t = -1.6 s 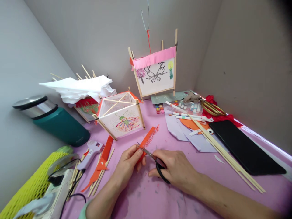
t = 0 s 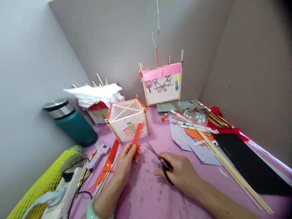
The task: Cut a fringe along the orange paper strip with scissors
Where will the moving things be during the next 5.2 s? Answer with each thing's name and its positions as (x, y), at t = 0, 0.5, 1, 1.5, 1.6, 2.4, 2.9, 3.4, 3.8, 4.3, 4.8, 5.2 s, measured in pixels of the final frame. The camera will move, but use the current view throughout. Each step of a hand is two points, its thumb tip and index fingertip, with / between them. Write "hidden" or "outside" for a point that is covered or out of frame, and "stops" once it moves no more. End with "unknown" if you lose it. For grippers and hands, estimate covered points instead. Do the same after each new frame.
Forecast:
black-handled scissors: (162, 161) (163, 163) (167, 155) (166, 158) (167, 157) (162, 154) (159, 153) (156, 157) (156, 159) (167, 141) (162, 159) (160, 161)
left hand: (137, 144)/(139, 148) (133, 143)/(133, 148) (135, 147)/(134, 149) (137, 152)/(137, 154) (137, 152)/(137, 154) (138, 145)/(137, 149) (143, 147)/(143, 153) (143, 147)/(142, 155) (143, 149)/(144, 154) (144, 150)/(141, 155) (142, 147)/(140, 154) (142, 148)/(142, 153)
right hand: (155, 172)/(160, 164) (158, 189)/(155, 152) (160, 161)/(158, 149) (159, 173)/(156, 147) (160, 170)/(156, 145) (157, 169)/(154, 145) (153, 166)/(151, 152) (153, 176)/(151, 157) (167, 172)/(153, 157) (164, 144)/(160, 136) (163, 172)/(156, 163) (159, 181)/(162, 166)

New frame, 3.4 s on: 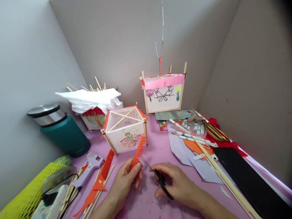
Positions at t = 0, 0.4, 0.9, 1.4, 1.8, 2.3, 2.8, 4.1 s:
orange fringed paper strip: (138, 153) (138, 155) (140, 155) (138, 155) (138, 154) (143, 157) stops
black-handled scissors: (156, 175) (156, 177) (169, 157) (163, 178) (160, 179) (159, 182) (157, 182) (155, 182)
left hand: (142, 163)/(141, 171) (142, 165)/(143, 170) (143, 166)/(140, 172) (141, 163)/(138, 170) (141, 163)/(140, 169) (144, 167)/(144, 173) stops
right hand: (153, 199)/(150, 173) (168, 193)/(153, 174) (166, 161)/(160, 150) (164, 195)/(156, 182) (159, 205)/(162, 184) (155, 206)/(157, 186) (151, 203)/(155, 186) (147, 199)/(156, 189)

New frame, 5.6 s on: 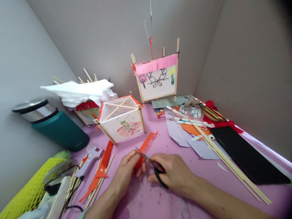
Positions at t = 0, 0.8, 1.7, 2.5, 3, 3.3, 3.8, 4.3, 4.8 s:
orange fringed paper strip: (146, 147) (145, 147) (142, 144) (142, 144) (141, 143) (141, 143) (143, 144) stops
right hand: (148, 177)/(154, 169) (149, 173)/(155, 169) (149, 184)/(154, 169) (148, 177)/(153, 169) (147, 177)/(154, 169) (147, 175)/(154, 168) (147, 179)/(155, 169) (146, 175)/(154, 169) (146, 175)/(154, 169)

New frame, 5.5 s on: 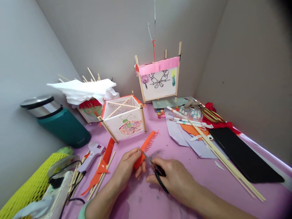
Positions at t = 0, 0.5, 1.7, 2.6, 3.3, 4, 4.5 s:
left hand: (143, 150)/(145, 162) (144, 150)/(144, 159) (145, 150)/(145, 160) (145, 152)/(144, 161) (143, 148)/(143, 155) stops
right hand: (148, 175)/(158, 175) (150, 175)/(160, 174) (149, 177)/(160, 173) (150, 174)/(159, 174) (152, 182)/(161, 173) (151, 180)/(159, 172) (151, 173)/(159, 172)

